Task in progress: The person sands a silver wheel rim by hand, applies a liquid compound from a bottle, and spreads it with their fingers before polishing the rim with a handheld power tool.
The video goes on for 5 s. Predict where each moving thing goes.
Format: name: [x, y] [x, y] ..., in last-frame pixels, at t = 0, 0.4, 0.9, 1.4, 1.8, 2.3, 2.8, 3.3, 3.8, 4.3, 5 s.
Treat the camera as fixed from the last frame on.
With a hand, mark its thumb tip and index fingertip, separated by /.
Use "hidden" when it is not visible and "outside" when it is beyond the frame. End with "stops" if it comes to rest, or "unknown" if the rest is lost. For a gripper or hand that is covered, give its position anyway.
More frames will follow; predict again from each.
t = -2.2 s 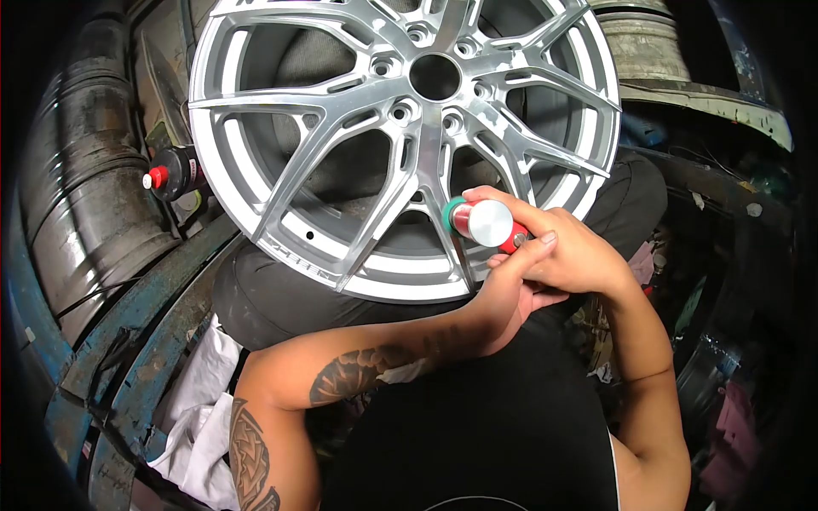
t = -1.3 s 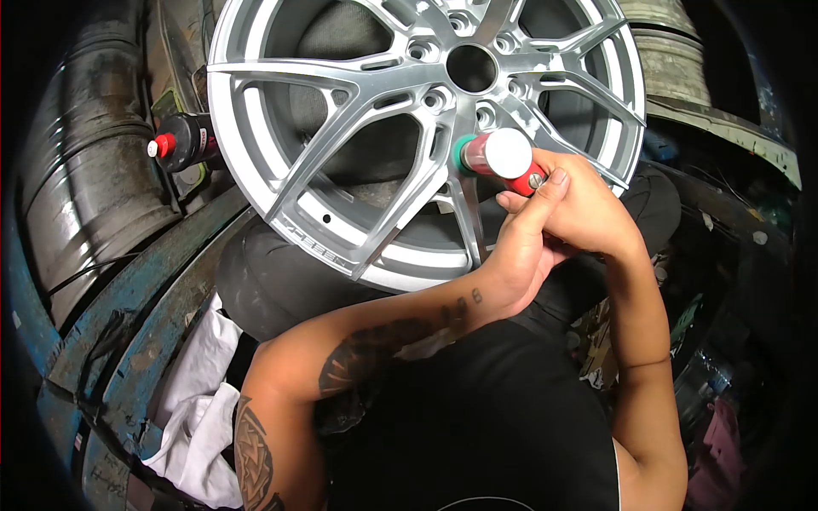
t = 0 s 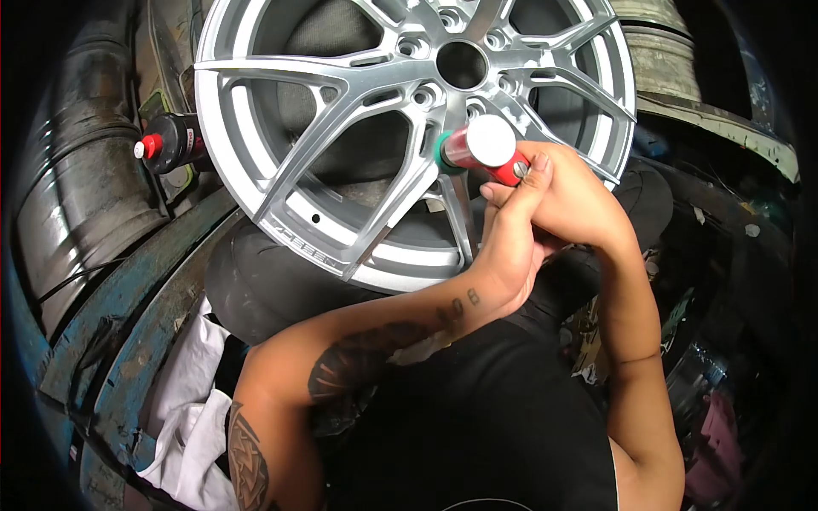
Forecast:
red handheld polisher with green pad: [483, 148] [499, 190] [495, 188] [495, 110] [494, 167] [491, 100] [502, 184] [516, 229] [496, 153] [493, 164] [487, 74]
left hand: [531, 149]/[556, 162] [548, 193]/[567, 196] [547, 191]/[568, 190] [545, 128]/[554, 135] [547, 173]/[564, 172] [548, 115]/[559, 124] [551, 193]/[568, 201] [563, 235]/[578, 242] [547, 167]/[558, 166] [545, 167]/[556, 171] [546, 87]/[555, 114]
right hand: [492, 192]/[503, 183] [503, 226]/[518, 221] [504, 223]/[522, 214] [493, 152]/[498, 137] [499, 207]/[509, 194] [489, 146]/[488, 125] [503, 226]/[511, 212] [523, 263]/[524, 243] [499, 191]/[513, 181] [497, 201]/[509, 189] [478, 116]/[491, 120]

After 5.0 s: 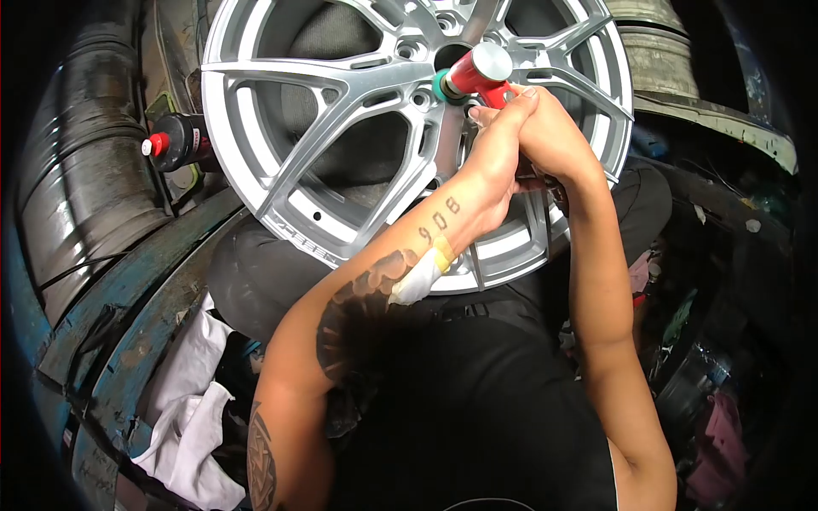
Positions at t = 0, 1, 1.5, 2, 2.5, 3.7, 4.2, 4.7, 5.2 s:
red handheld polisher with green pad: [482, 74] [499, 185] [505, 195] [490, 155] [494, 178] [500, 127] [515, 228] [496, 165] [486, 96]
left hand: [538, 83]/[549, 111] [542, 193]/[566, 210] [552, 202]/[573, 218] [533, 161]/[556, 178] [539, 187]/[559, 194] [541, 141]/[550, 158] [558, 239]/[574, 246] [541, 176]/[555, 180] [533, 109]/[545, 119]
right hand: [475, 115]/[487, 119] [503, 228]/[503, 204] [512, 238]/[514, 213] [497, 199]/[504, 177] [498, 215]/[512, 208] [492, 166]/[503, 159] [516, 264]/[520, 246] [496, 205]/[506, 190] [485, 137]/[493, 128]

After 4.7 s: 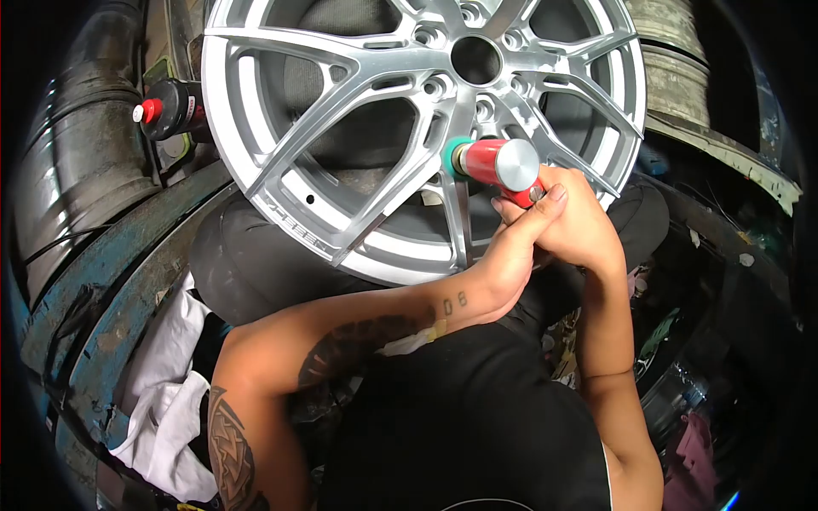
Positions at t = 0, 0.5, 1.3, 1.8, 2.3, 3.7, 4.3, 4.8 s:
red handheld polisher with green pad: [505, 167] [504, 95] [498, 144] [516, 134] [501, 143] [507, 161] [497, 147] [509, 99]
left hand: [552, 186]/[562, 189] [554, 116]/[561, 126] [544, 155]/[563, 168] [567, 158]/[577, 176] [561, 153]/[566, 170] [553, 183]/[565, 195] [542, 162]/[549, 171] [552, 124]/[556, 142]
right hand: [500, 208]/[512, 193] [498, 137]/[505, 128] [499, 189]/[509, 181] [506, 178]/[519, 172] [495, 192]/[509, 183] [501, 204]/[512, 196] [490, 190]/[497, 175] [495, 142]/[500, 134]

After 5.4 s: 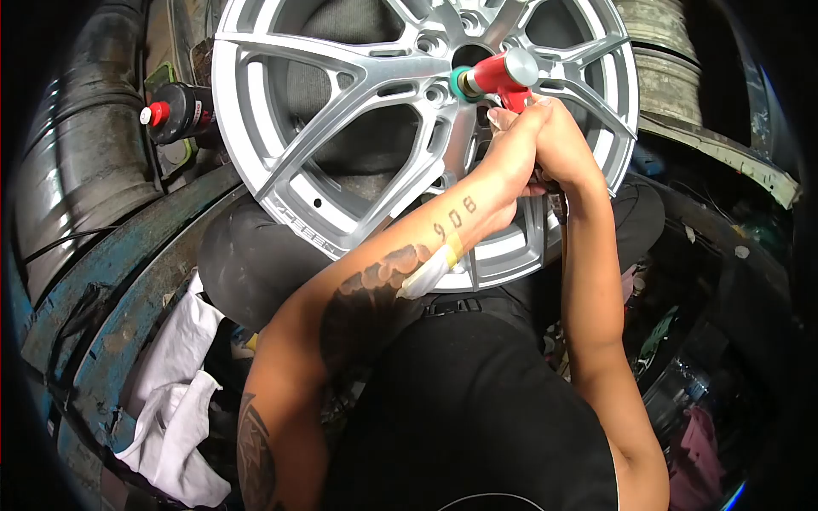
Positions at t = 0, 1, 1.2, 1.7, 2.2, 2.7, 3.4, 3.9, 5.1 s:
red handheld polisher with green pad: [506, 78] [483, 170] [486, 169] [483, 167] [488, 157] [491, 165] [478, 179] [472, 187] [453, 192]
left hand: [541, 99]/[551, 129] [528, 179]/[537, 196] [534, 174]/[547, 191] [529, 171]/[554, 188] [530, 164]/[563, 185] [536, 174]/[560, 193] [523, 196]/[549, 212] [516, 206]/[541, 217] [492, 204]/[523, 208]
right hand: [490, 115]/[499, 121] [479, 218]/[498, 216] [485, 218]/[505, 216] [486, 215]/[505, 210] [494, 211]/[499, 196] [492, 218]/[502, 208] [475, 232]/[488, 227] [470, 241]/[486, 238] [460, 246]/[470, 232]

